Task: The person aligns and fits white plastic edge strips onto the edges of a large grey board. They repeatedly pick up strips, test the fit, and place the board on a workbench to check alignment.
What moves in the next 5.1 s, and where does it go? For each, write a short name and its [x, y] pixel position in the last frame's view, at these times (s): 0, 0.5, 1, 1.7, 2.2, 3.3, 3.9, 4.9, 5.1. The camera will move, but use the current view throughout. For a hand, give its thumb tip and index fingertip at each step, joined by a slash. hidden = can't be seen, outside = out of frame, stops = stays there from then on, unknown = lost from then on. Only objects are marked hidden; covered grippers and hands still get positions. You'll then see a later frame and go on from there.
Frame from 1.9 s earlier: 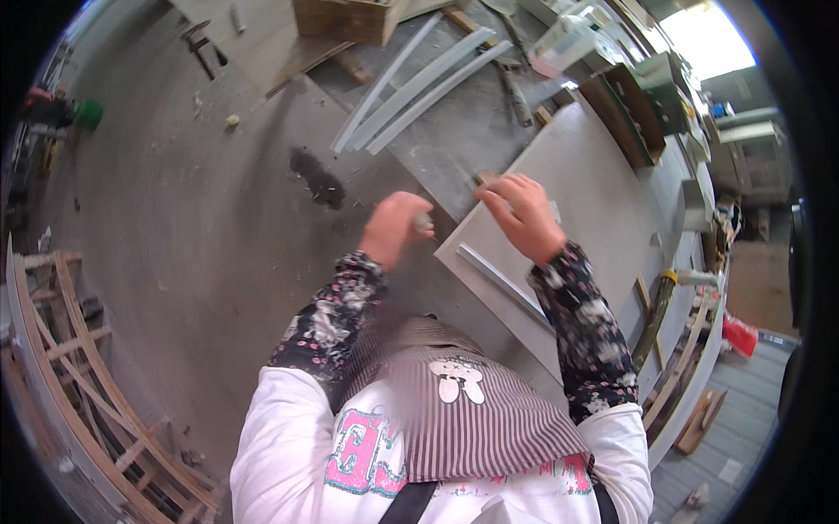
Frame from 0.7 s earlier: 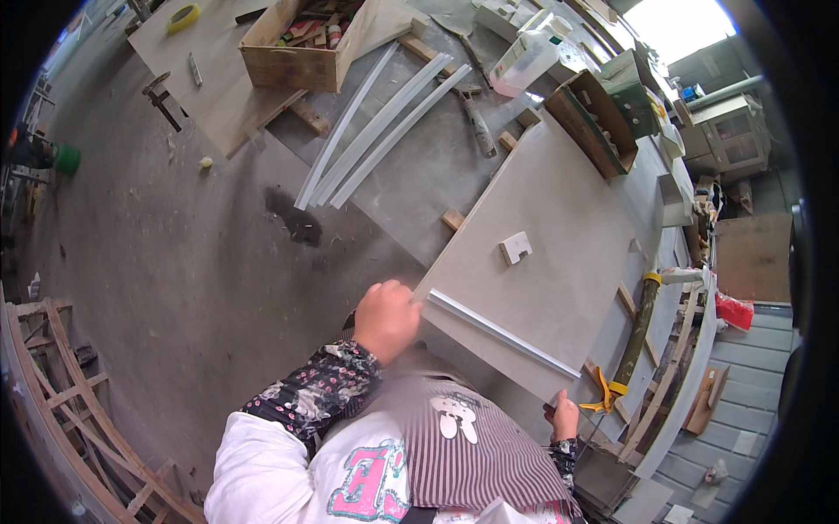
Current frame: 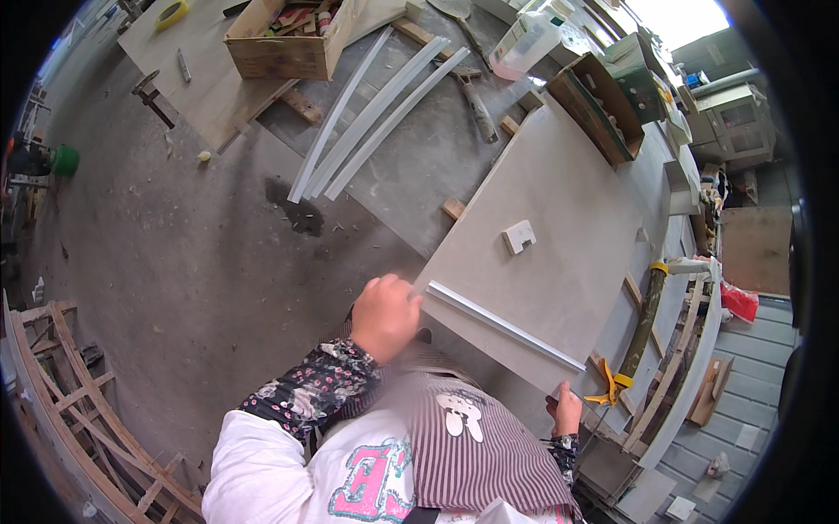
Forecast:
small notched white block: [418, 291] [411, 278] [403, 265] [424, 256] [426, 259] [430, 274] hidden [421, 261] [421, 261]
small notched white block: [519, 237] [519, 237] [519, 237] [519, 237] [519, 237] [519, 237] [524, 238] [564, 417] [571, 402]
left hand: [415, 299]/[408, 298] [408, 309]/[408, 288] [396, 253]/[394, 253] [413, 247]/[415, 250] [418, 246]/[422, 252] [423, 263]/[423, 259] [515, 247]/[520, 217] [556, 407]/[550, 411] [534, 405]/[529, 406]
right hand: [565, 382]/[554, 390] [560, 389]/[555, 393] [561, 388]/[554, 393] [508, 359]/[488, 354] [461, 322]/[452, 318] [453, 319]/[444, 320] [454, 369]/[449, 360] [554, 427]/[566, 410] [566, 405]/[569, 396]

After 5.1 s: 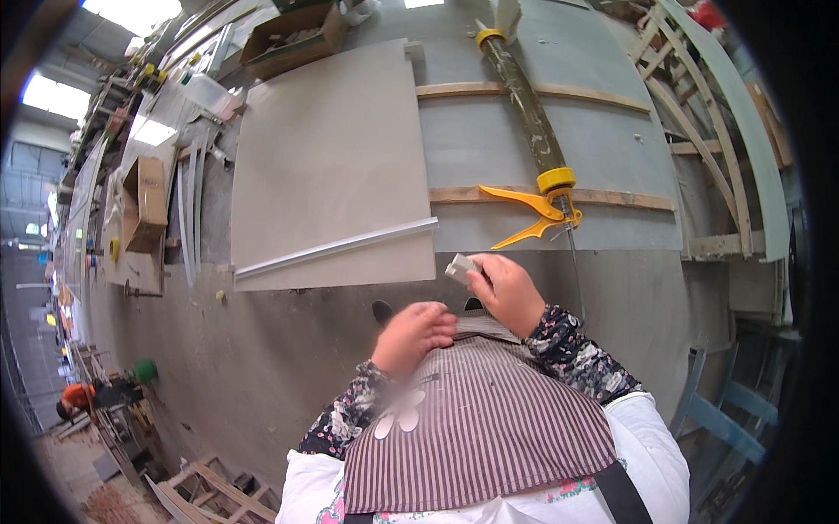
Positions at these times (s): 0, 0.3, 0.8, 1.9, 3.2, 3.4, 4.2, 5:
small notched white block: [461, 270] [447, 252] [441, 245] [435, 246] [435, 246] [439, 248] [441, 251] [443, 253]
left hand: [430, 303]/[444, 306] [413, 262]/[420, 259] [420, 257]/[420, 254] [420, 256]/[424, 257] [426, 257]/[429, 276] [427, 257]/[429, 277] [434, 259]/[435, 282] [397, 307]/[401, 317]
right hand: [473, 277]/[474, 263] [458, 257]/[460, 245] [456, 249]/[453, 234] [452, 250]/[445, 237] [455, 251]/[459, 242] [453, 254]/[463, 243] [457, 257]/[461, 248] [439, 216]/[438, 208]

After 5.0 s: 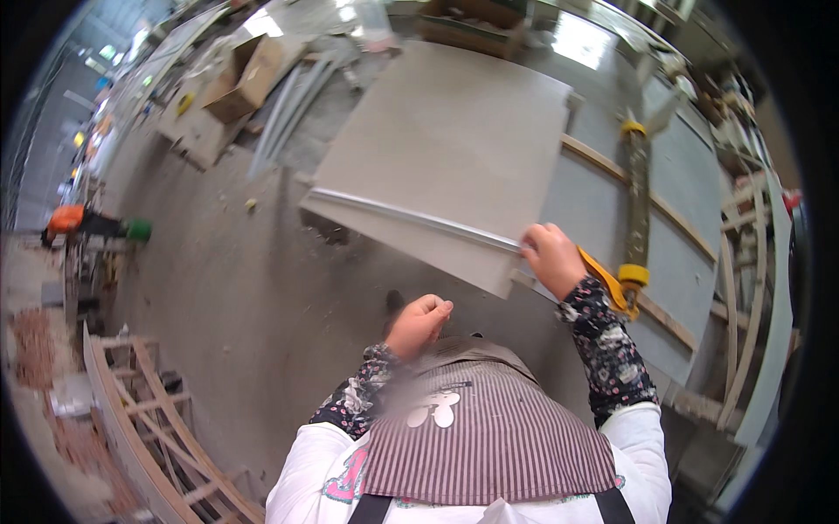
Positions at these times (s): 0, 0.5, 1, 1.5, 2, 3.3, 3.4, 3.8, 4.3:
white plastic edge strip: [414, 217] [402, 261] [401, 260] [415, 257] [421, 259] [372, 246] [377, 244] [386, 241] [373, 241]
left hand: [446, 305]/[445, 316] [384, 265]/[394, 250] [374, 245]/[383, 246] [384, 238]/[390, 245] [378, 236]/[384, 240] [386, 223]/[396, 226] [389, 221]/[397, 223] [414, 233]/[409, 226] [421, 241]/[392, 233]
right hand: [528, 249]/[531, 242] [538, 313]/[533, 316] [523, 317]/[515, 317] [521, 313]/[518, 310] [515, 308]/[516, 305] [451, 270]/[447, 249] [451, 261]/[450, 244] [466, 255]/[465, 245] [466, 255]/[467, 244]

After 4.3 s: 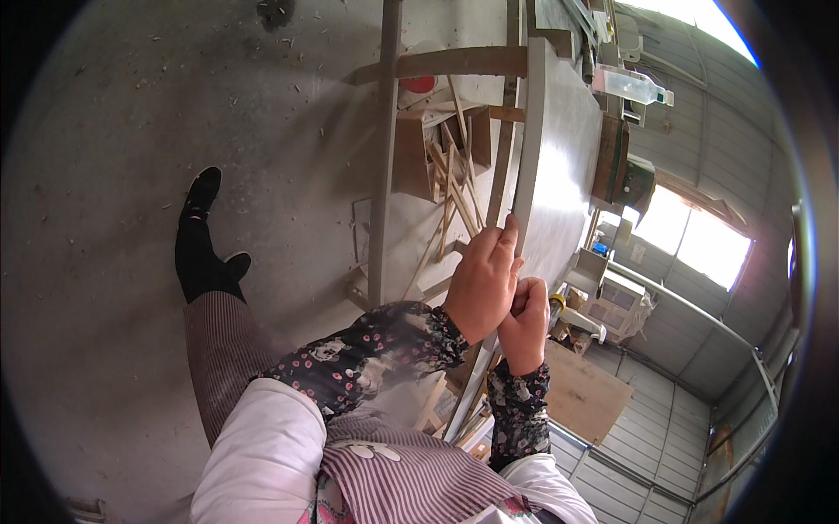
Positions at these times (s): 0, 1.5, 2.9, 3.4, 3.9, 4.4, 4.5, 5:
white plastic edge strip: [520, 217] [501, 231] [499, 233] [468, 322] [521, 333] [521, 330] [526, 326] [559, 284]
left hand: [515, 260]/[515, 221] [505, 243]/[491, 235] [461, 205]/[454, 194] [418, 281]/[428, 258] [469, 352]/[477, 327] [380, 343]/[376, 328] [371, 345]/[368, 330] [359, 315]/[357, 303]
right hand: [498, 296]/[516, 298] [481, 294]/[502, 296] [441, 302]/[473, 281] [387, 368]/[367, 356] [374, 376]/[356, 366] [408, 357]/[388, 358] [414, 352]/[394, 354] [480, 305]/[467, 294]

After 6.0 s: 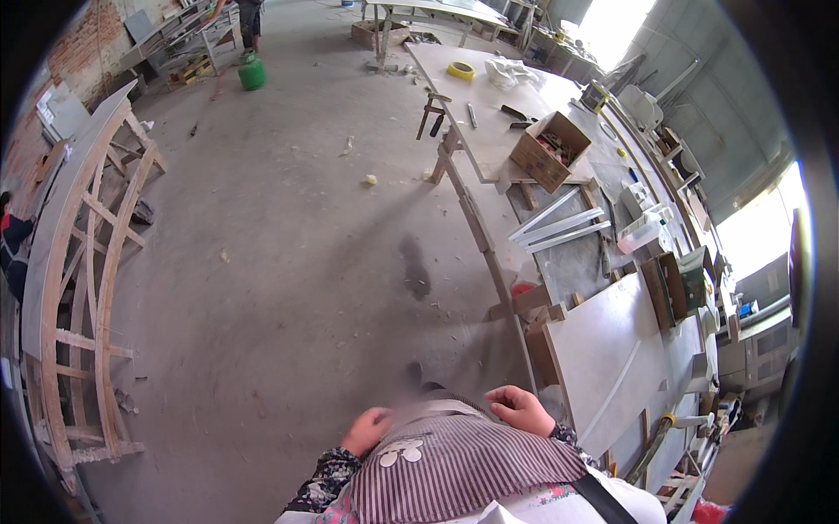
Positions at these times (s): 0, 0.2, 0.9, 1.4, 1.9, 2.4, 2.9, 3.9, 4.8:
white plastic edge strip: [569, 237] [569, 237] [569, 237] [565, 235] [567, 234] [570, 234] [553, 201] [487, 133] [490, 130]
left hand: [389, 423]/[390, 415] [364, 425]/[369, 416] [320, 296]/[316, 297] [340, 244]/[337, 246] [346, 230]/[343, 233] [342, 227]/[340, 231] [387, 181]/[390, 186] [482, 145]/[491, 149] [468, 205]/[476, 210]
right hand: [493, 406]/[487, 400] [478, 376]/[472, 369] [521, 262]/[511, 262] [505, 257]/[496, 256] [507, 259]/[500, 258] [512, 264]/[510, 262] [476, 246]/[480, 237] [447, 249]/[448, 250] [448, 238]/[448, 239]

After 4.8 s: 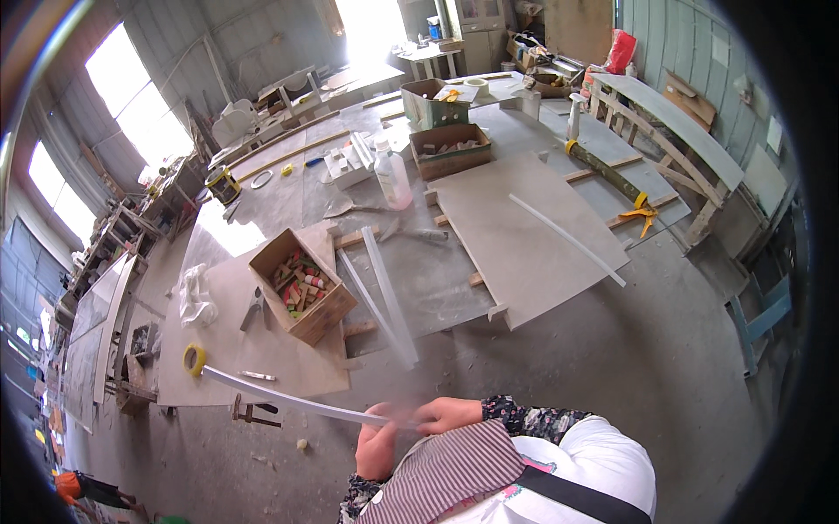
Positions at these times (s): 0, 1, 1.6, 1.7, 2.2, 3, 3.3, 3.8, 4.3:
white plastic edge strip: [308, 405] [313, 392] [427, 356] [472, 360] [537, 374] [714, 339] [743, 302] [753, 256] [724, 203]
left hand: [387, 418]/[389, 406] [376, 413]/[383, 413] [401, 423]/[402, 417] [407, 428]/[409, 419] [472, 435]/[468, 440] [679, 363]/[674, 363] [711, 321]/[709, 314] [728, 268]/[726, 262] [718, 213]/[711, 214]
right hand: [420, 433]/[415, 427] [424, 438]/[412, 430] [438, 418]/[430, 397] [441, 422]/[434, 398] [527, 435]/[518, 419] [718, 378]/[715, 370] [744, 325]/[740, 319] [739, 266]/[734, 264] [729, 198]/[728, 202]

